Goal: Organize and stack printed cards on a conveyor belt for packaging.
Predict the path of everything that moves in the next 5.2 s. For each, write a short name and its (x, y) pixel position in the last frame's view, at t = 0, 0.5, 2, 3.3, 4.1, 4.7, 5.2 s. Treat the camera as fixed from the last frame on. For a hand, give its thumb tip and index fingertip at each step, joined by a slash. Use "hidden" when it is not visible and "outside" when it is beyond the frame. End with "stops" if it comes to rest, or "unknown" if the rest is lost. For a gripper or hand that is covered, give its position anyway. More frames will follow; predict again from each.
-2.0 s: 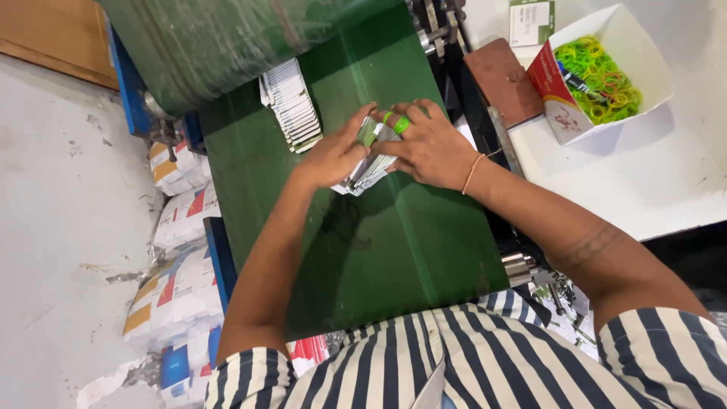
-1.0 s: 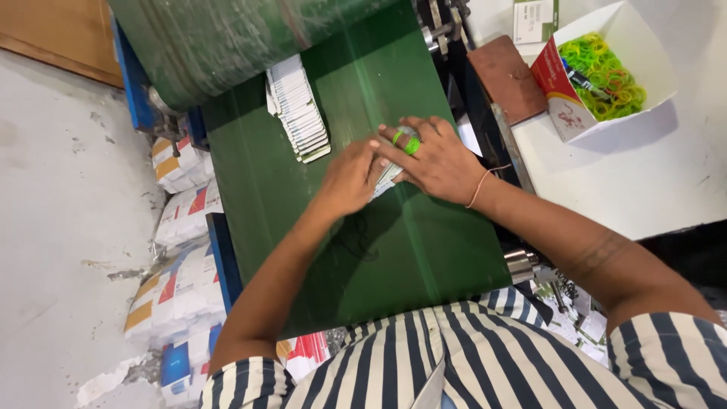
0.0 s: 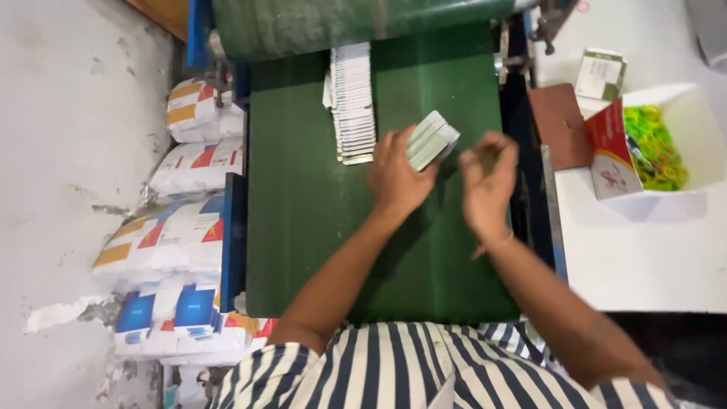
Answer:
stack of green and white printed cards: (432, 140) (442, 91) (501, 94) (474, 43) outside hidden hidden
left hand: (435, 161)/(414, 124) (401, 137)/(383, 109) (273, 209)/(248, 176) (474, 103)/(461, 37) (482, 198)/(484, 185) (501, 221)/(505, 208) (317, 177)/(302, 159)
right hand: (451, 154)/(466, 133) (433, 104)/(469, 82) (485, 99)/(529, 72) (454, 64)/(499, 40) outside (645, 187)/(691, 177) (445, 181)/(444, 152)

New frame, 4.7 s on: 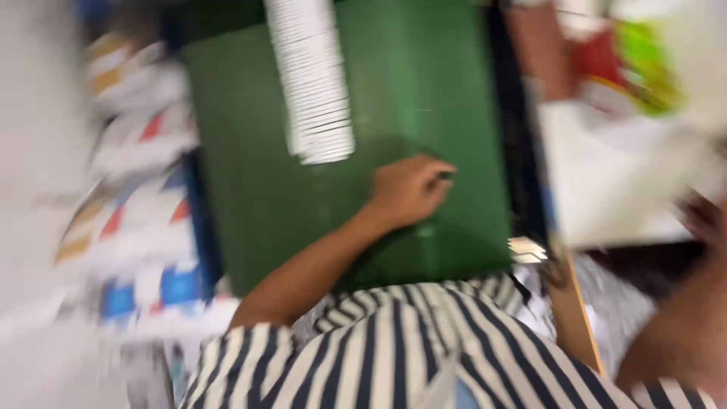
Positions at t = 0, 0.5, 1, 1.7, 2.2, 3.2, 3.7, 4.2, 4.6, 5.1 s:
stack of green and white printed cards: (311, 80) (311, 80) (265, 109) (258, 65) (302, 101) (315, 24) (326, 15) (334, 25) (332, 17) (338, 16)
left hand: (443, 184)/(445, 170) (241, 171)/(221, 152) (268, 166)/(232, 142) (223, 46)/(239, 50) (298, 136)/(259, 79) (336, 5)/outside (345, 14)/outside (345, 4)/outside (307, 19)/outside (313, 35)/outside
right hand: (585, 116)/(628, 98) (374, 154)/(371, 119) (304, 160)/(301, 149) (229, 45)/(227, 3) (302, 137)/(313, 86) (341, 25)/(343, 20) (359, 25)/outside (325, 68)/outside (323, 53)/outside (328, 55)/outside

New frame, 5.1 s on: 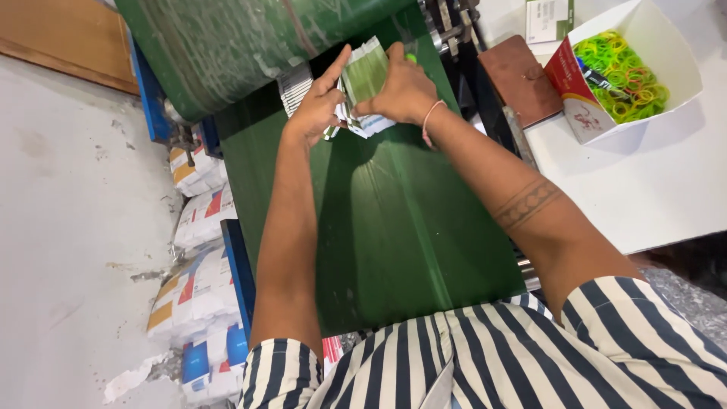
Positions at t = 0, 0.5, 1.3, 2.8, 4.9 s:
stack of green and white printed cards: (366, 80) (371, 77) (375, 68) (373, 44) hidden
left hand: (343, 100)/(348, 49) (349, 100)/(353, 50) (346, 98)/(349, 104) (371, 60)/(361, 48) (398, 201)/(395, 189)
right hand: (356, 114)/(391, 62) (358, 113)/(395, 61) (364, 102)/(402, 56) (372, 70)/(402, 32) unknown

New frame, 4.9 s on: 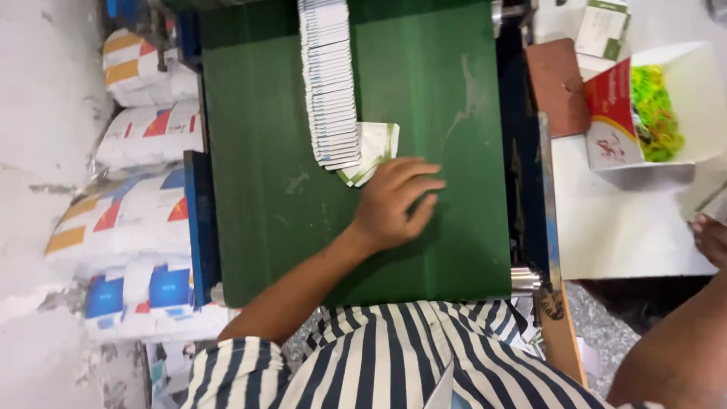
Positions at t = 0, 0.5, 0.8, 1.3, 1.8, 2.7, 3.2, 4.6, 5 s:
stack of green and white printed cards: (329, 85) (329, 85) (328, 91) (341, 106) (333, 49) (377, 46) (375, 29) (370, 33) (370, 22)
left hand: (428, 193)/(433, 180) (310, 186)/(290, 165) (313, 166)/(294, 145) (320, 141)/(295, 124) (283, 30)/(288, 38) (386, 61)/outside (404, 17)/outside (404, 15)/outside (404, 15)/outside

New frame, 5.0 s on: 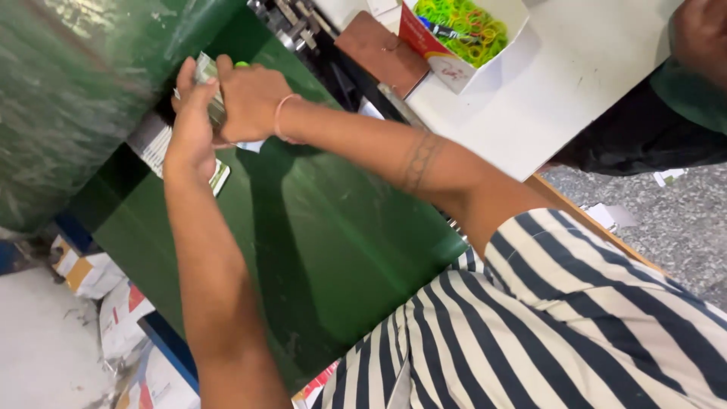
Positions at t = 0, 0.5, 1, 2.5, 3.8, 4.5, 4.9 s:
stack of green and white printed cards: (214, 97) (186, 81) outside hidden hidden hidden hidden
stack of green and white printed cards: (153, 142) (153, 142) (153, 142) (153, 142) (134, 179) (138, 168) (155, 159)
red and white box of rubber bands: (460, 34) (460, 34) (460, 34) (449, 49) (432, 60) stops
left hand: (211, 85)/(190, 61) (207, 94)/(175, 75) (345, 165)/(329, 134) (344, 184)/(336, 163) (164, 181)/(145, 183) (175, 175)/(149, 170) (185, 175)/(157, 174)
right hand: (224, 144)/(227, 81) (220, 129)/(222, 68) (581, 11)/outside (437, 97)/(454, 92) (188, 182)/(197, 152) (195, 177)/(198, 154) (158, 367)/(109, 337)

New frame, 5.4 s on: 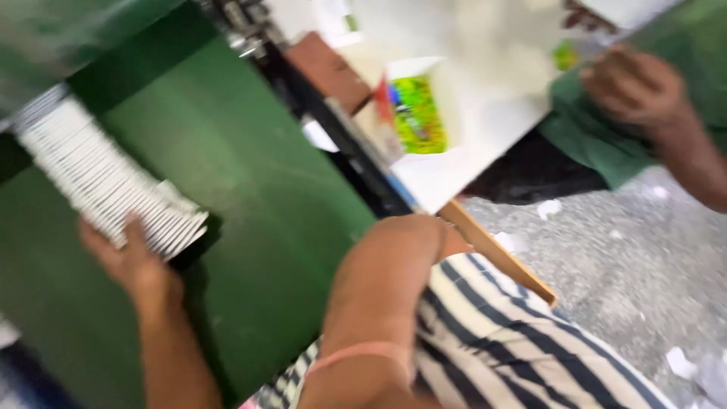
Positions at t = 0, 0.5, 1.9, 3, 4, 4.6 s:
stack of green and white printed cards: (111, 182) (105, 210) (104, 233) (161, 247) (198, 120) (204, 123)
left hand: (144, 219)/(96, 209) (112, 237)/(67, 227) (141, 254)/(112, 250) (197, 283)/(139, 249) (193, 117)/(158, 97) (201, 126)/(163, 101)
right hand: (621, 70)/(603, 90) (614, 25)/(606, 27) (172, 259)/(171, 225) (208, 272)/(188, 236) (215, 133)/(212, 114) (222, 128)/(222, 113)

